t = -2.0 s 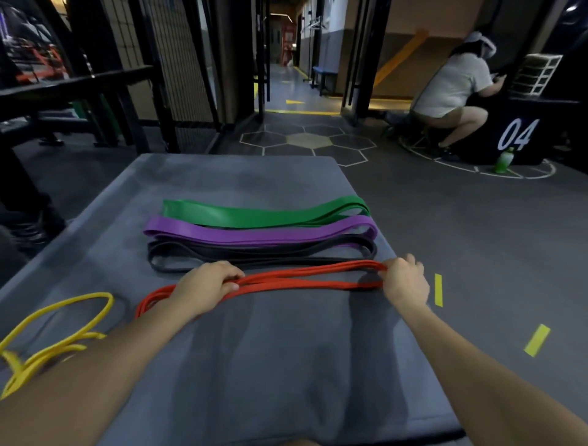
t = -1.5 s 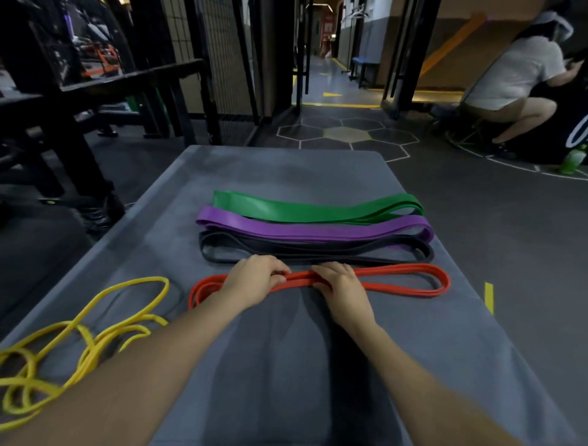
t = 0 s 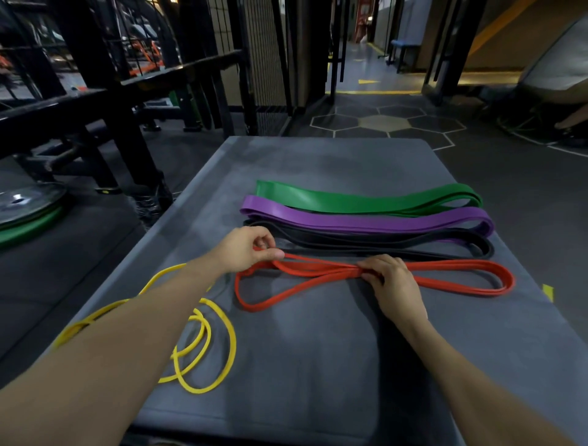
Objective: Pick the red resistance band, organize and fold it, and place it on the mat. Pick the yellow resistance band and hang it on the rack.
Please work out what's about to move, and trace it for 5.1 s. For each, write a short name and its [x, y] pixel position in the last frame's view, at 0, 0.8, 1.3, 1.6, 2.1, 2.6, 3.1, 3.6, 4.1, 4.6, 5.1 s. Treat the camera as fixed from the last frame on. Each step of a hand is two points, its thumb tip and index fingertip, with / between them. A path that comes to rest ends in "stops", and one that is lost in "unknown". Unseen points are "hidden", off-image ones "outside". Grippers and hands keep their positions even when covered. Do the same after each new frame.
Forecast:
red resistance band: [352, 270] [352, 275] [356, 276] [355, 274] [324, 307] outside stops
yellow resistance band: [188, 336] [188, 336] [188, 336] [188, 336] [188, 336] [31, 436] outside hidden hidden hidden hidden
left hand: [282, 258]/[272, 251] [292, 270]/[285, 264] [249, 263]/[242, 261] [253, 266]/[266, 256] [240, 284]/[241, 255] [141, 354]/[133, 335] [100, 345]/[88, 376] [57, 343]/[72, 358] [98, 325]/[96, 333] [81, 300]/[76, 305] outside
right hand: [368, 275]/[359, 265] [367, 275]/[360, 265] [368, 273]/[361, 263] [367, 273]/[361, 263] [346, 279]/[341, 257] [171, 355]/[186, 330] [147, 356]/[139, 355] [117, 366]/[96, 366] [113, 347]/[109, 344] [115, 337]/[115, 334] outside

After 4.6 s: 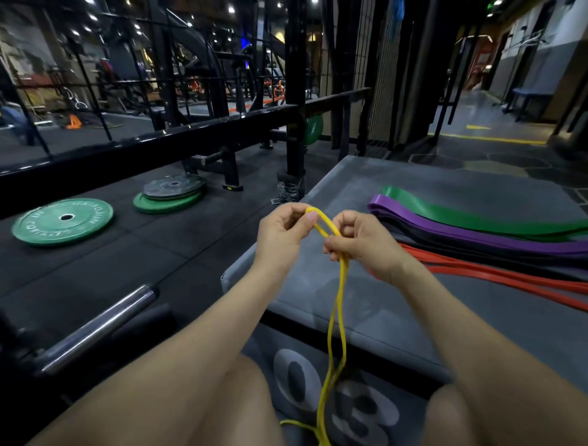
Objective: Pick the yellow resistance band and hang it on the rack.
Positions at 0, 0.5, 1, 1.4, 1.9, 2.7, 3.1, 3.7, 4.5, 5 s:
yellow resistance band: [338, 308] [325, 240] [384, 200] [445, 151] [447, 173] [394, 85] [412, 79] [376, 75] [395, 39] [421, 84]
left hand: [313, 213]/[317, 212] [302, 67]/[307, 64] outside outside [228, 76]/[185, 73] outside/[264, 22] [303, 106]/[298, 132] [337, 27]/[351, 69] [413, 61]/[423, 75] [469, 105]/[492, 107]
right hand: [323, 242]/[330, 236] [332, 140]/[344, 128] [374, 73]/[365, 67] [416, 88]/[401, 107] [410, 90]/[411, 120] [424, 85]/[409, 114] [437, 52]/[430, 90] [413, 81]/[414, 105] outside/[412, 27] outside/[428, 18]

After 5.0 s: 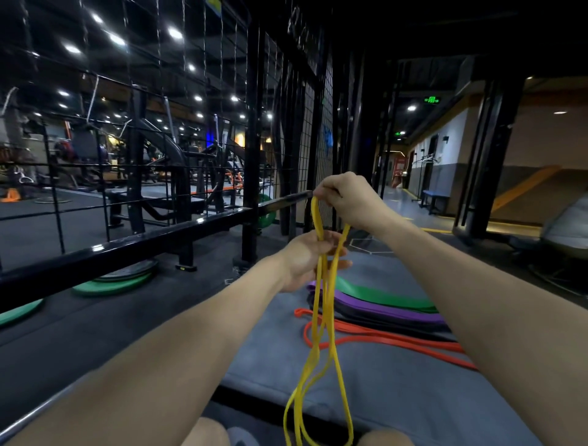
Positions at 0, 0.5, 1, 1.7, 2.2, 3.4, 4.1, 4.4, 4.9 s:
yellow resistance band: [319, 221] [297, 258] [255, 246] [128, 226] outside outside outside outside outside
left hand: [337, 238]/[345, 241] [301, 270]/[302, 284] [258, 248]/[253, 263] [133, 232]/[129, 242] outside outside outside outside outside
right hand: [318, 186]/[315, 196] [373, 193]/[369, 210] [347, 245]/[350, 256] [144, 224]/[144, 240] outside outside outside outside [37, 216]/[49, 190]

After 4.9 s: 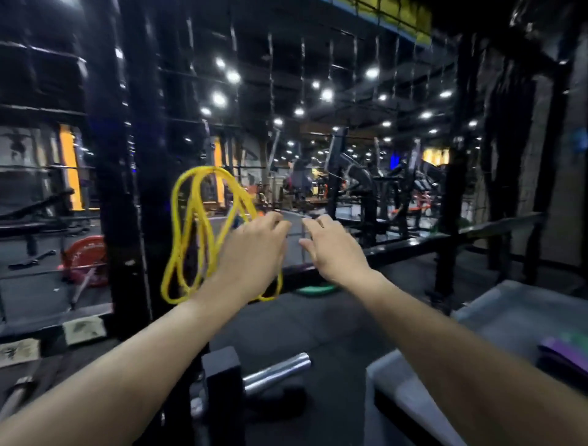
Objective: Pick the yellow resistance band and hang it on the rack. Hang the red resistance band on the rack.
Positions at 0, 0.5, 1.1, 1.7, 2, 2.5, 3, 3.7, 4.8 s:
red resistance band: outside outside outside outside outside outside [450, 253] [302, 143] [289, 165]
left hand: [278, 244]/[281, 237] [472, 354]/[472, 336] outside outside outside outside [422, 255]/[419, 249] [283, 143]/[285, 138] [276, 185]/[280, 166]
right hand: [299, 237]/[304, 219] [501, 360]/[507, 355] outside outside outside outside [462, 254]/[456, 250] [315, 149]/[314, 154] [303, 182]/[296, 179]

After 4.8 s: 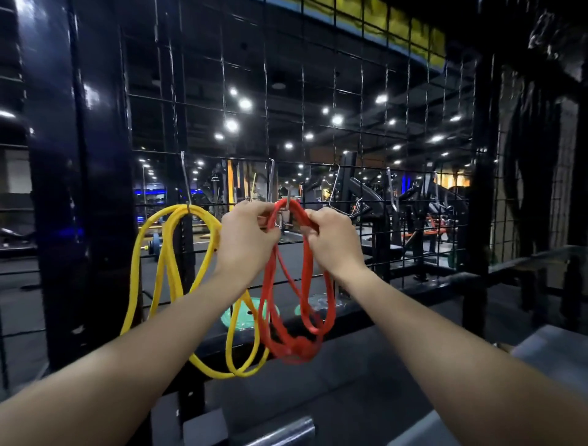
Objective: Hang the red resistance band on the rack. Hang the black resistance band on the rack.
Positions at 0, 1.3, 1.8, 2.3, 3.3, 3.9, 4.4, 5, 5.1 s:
black resistance band: outside outside outside outside outside outside [439, 289] [412, 192] [400, 189]
left hand: [272, 227]/[277, 205] [561, 409]/[557, 376] outside outside outside [564, 373]/[565, 387] [411, 290]/[404, 283] [389, 207]/[379, 205] [375, 202]/[365, 198]
right hand: [304, 222]/[297, 218] outside outside outside outside outside [475, 290]/[481, 294] [445, 193]/[446, 190] [425, 193]/[426, 188]

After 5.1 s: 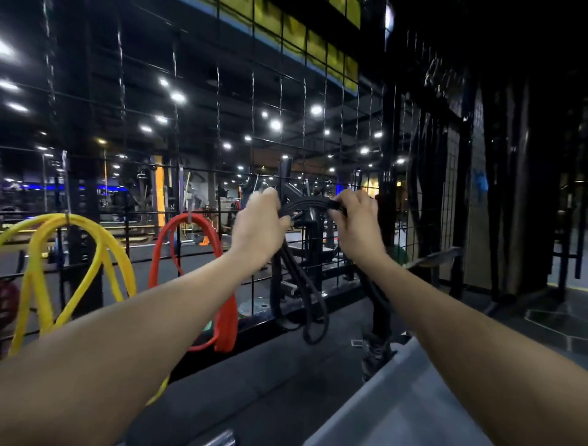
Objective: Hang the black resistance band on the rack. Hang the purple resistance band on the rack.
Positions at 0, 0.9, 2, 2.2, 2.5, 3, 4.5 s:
black resistance band: [311, 202] [266, 216] [264, 226] [264, 226] hidden hidden hidden
left hand: [287, 214]/[278, 210] [239, 226]/[246, 209] [344, 303]/[342, 279] [414, 354]/[408, 333] [497, 418]/[487, 399] [483, 407]/[460, 401] outside/[575, 394]
right hand: [332, 207]/[333, 203] [283, 225]/[277, 220] [363, 307]/[366, 285] [442, 363]/[441, 345] [554, 444]/[553, 426] outside [570, 412]/outside

